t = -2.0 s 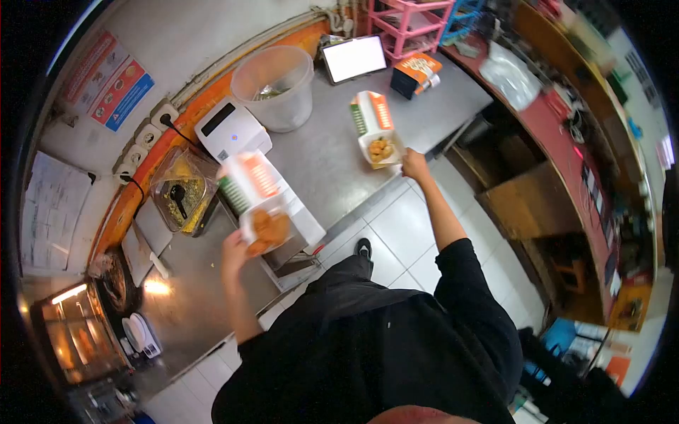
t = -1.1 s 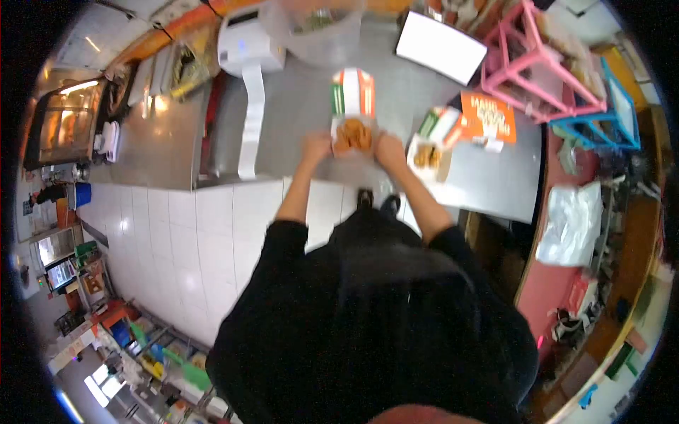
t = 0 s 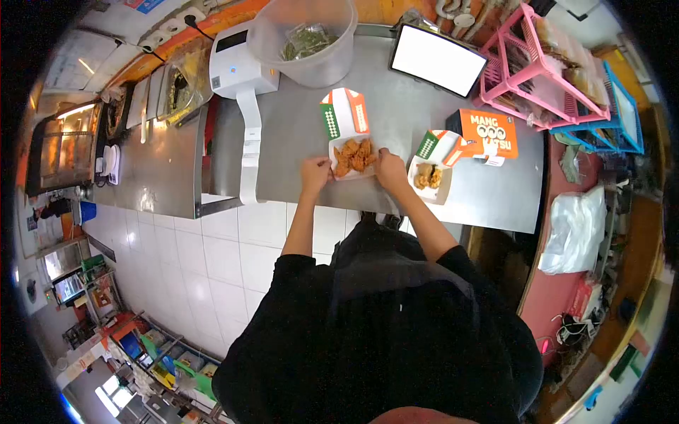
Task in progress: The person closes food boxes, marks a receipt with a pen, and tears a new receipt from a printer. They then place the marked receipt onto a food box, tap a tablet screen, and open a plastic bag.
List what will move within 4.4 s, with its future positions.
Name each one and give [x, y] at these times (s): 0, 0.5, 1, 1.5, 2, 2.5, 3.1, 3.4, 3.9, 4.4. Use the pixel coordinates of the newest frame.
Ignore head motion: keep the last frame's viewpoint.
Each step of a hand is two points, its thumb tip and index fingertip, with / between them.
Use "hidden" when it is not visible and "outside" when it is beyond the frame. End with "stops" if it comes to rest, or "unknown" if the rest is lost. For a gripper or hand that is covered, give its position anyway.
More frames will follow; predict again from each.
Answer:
takeaway box of orange-brown fried chicken: [350, 142] [350, 138] [357, 137] [359, 135] stops
right hand: [379, 154]/[382, 150] [377, 156]/[381, 153] [381, 158]/[386, 157] [383, 157]/[388, 157] [387, 158]/[389, 155] [385, 167]/[389, 162] [386, 162]/[388, 155] [386, 162]/[387, 159] [383, 161]/[386, 154] [385, 156]/[387, 151]

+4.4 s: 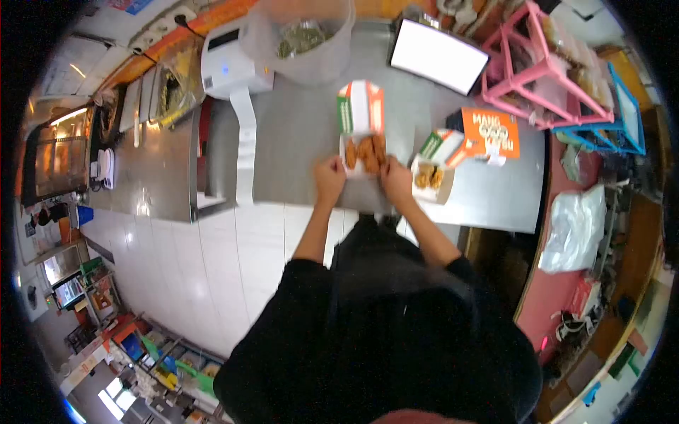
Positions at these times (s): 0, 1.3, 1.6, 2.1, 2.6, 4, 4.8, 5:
small sauce sachet: hidden hidden hidden hidden hidden hidden [539, 181] [456, 178]
left hand: [339, 156]/[338, 162] [342, 145]/[342, 148] [340, 146]/[341, 146] [356, 140]/[350, 148] [572, 170]/[571, 161] [572, 202]/[576, 193] [490, 212]/[495, 200] [430, 210]/[425, 207]
right hand: [385, 156]/[387, 152] [387, 150]/[390, 140] [387, 152]/[392, 141] [487, 213]/[487, 215] [611, 254]/[612, 251] [617, 240]/[618, 240] [557, 189]/[553, 183] [469, 190]/[468, 175]

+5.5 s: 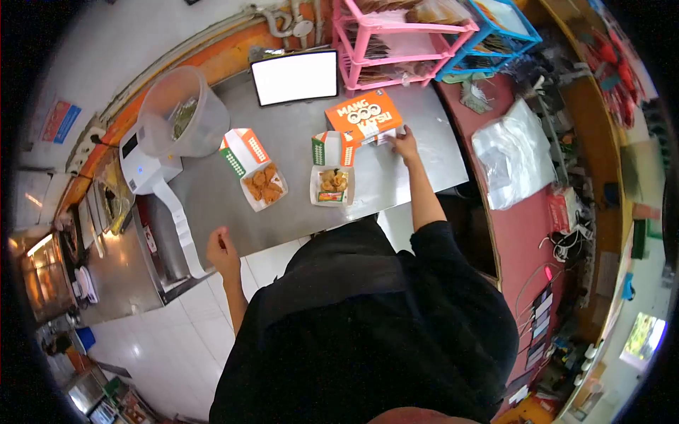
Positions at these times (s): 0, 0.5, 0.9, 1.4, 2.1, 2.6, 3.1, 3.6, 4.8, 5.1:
receipt with pink highlights: [394, 134] [416, 154] [452, 138] [389, 171] [405, 423] [479, 412] [504, 401] [516, 413] outside [485, 414]
black pen: hidden hidden hidden hidden hidden hidden hidden hidden outside [497, 421]
left hand: [221, 228]/[226, 231] [386, 161]/[387, 164] [398, 130]/[393, 134] [385, 161]/[393, 154] [405, 423]/outside [474, 412]/[482, 409] [499, 402]/[510, 395] [512, 414]/[521, 409] outside [482, 414]/[487, 413]
right hand: [385, 133]/[398, 126] [414, 149]/[426, 129] [452, 151]/[452, 138] [421, 244]/[404, 238] [346, 333]/[338, 332] [440, 421]/[442, 423] outside outside outside [484, 419]/[489, 421]

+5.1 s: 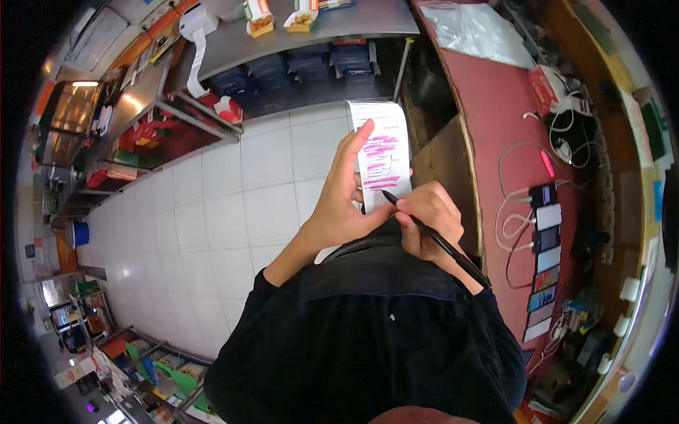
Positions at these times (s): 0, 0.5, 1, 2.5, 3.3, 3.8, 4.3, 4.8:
receipt with pink highlights: [382, 157] [342, 6] outside [370, 7] stops
black pen: [437, 238] outside outside [386, 2] [378, 4] stops
left hand: [391, 199]/[374, 121] [352, 16]/outside outside [374, 6]/outside [290, 6]/[286, 3] [287, 26]/[295, 16] [298, 28]/[300, 33] [297, 25]/[297, 34]
right hand: [394, 207]/[403, 201] [357, 3]/outside outside [395, 7]/[392, 3] [304, 6]/[316, 1] [325, 18]/[314, 12] [312, 20]/[327, 18] [307, 22]/[310, 26]

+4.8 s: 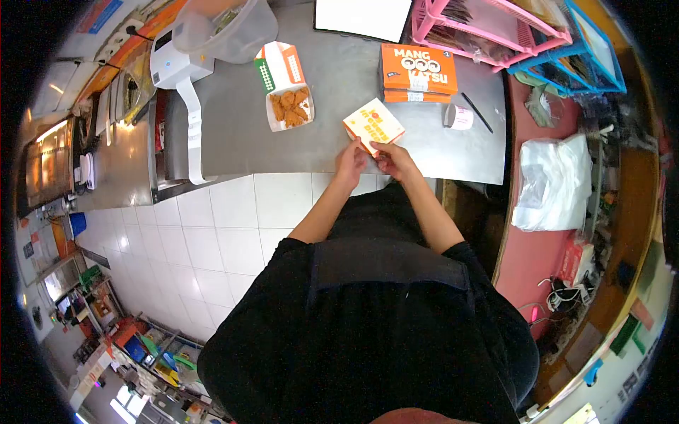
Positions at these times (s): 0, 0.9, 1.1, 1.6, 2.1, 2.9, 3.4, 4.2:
long white label paper strip: [194, 130] [194, 130] [194, 130] [194, 130] [194, 130] [186, 144] [186, 128] [192, 127]
white printed label sticker: hidden hidden hidden hidden hidden [172, 146] [174, 130] hidden
left hand: [355, 137]/[352, 140] [372, 128]/[369, 129] [370, 128]/[366, 128] [379, 128]/[358, 102] [226, 140]/[212, 148] [185, 154]/[178, 143] [181, 146]/[181, 137] [185, 133]/[172, 129]
right hand: [373, 142]/[376, 143] [380, 135]/[386, 145] [380, 136]/[386, 145] [391, 139]/[414, 132] [392, 137]/[409, 123] [173, 152]/[167, 143] [172, 137]/[167, 128] [187, 121]/[186, 114]

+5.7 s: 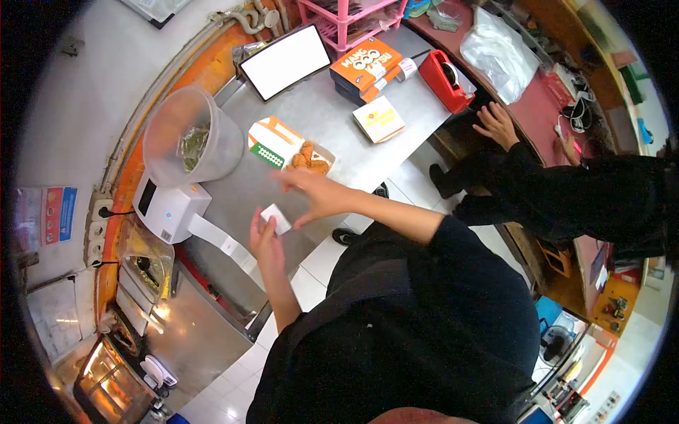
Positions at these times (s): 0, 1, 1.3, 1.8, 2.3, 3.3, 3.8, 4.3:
takeaway box of orange-brown fried chicken: [297, 154] [297, 154] [297, 154] [297, 154] [297, 154] [297, 154] [291, 162] [302, 173]
takeaway box of golden fried bites: [379, 120] [391, 125] [392, 123] [397, 136] [401, 125] [383, 117] stops
white printed label sticker: [276, 219] [414, 127] [411, 119] [397, 124] [402, 111] [392, 122] hidden hidden
left hand: [276, 219]/[263, 205] [394, 127]/[376, 121] [402, 131]/[381, 120] [384, 125]/[408, 131] [392, 116]/[414, 120] [372, 127]/[337, 115] [263, 151]/[248, 148] [289, 195]/[292, 175]
right hand: [298, 226]/[276, 173] [414, 119]/[417, 125] [409, 114]/[423, 118] [410, 122]/[416, 106] [415, 113]/[422, 99] [398, 129]/[400, 116] [286, 128]/[285, 121] [326, 172]/[317, 167]

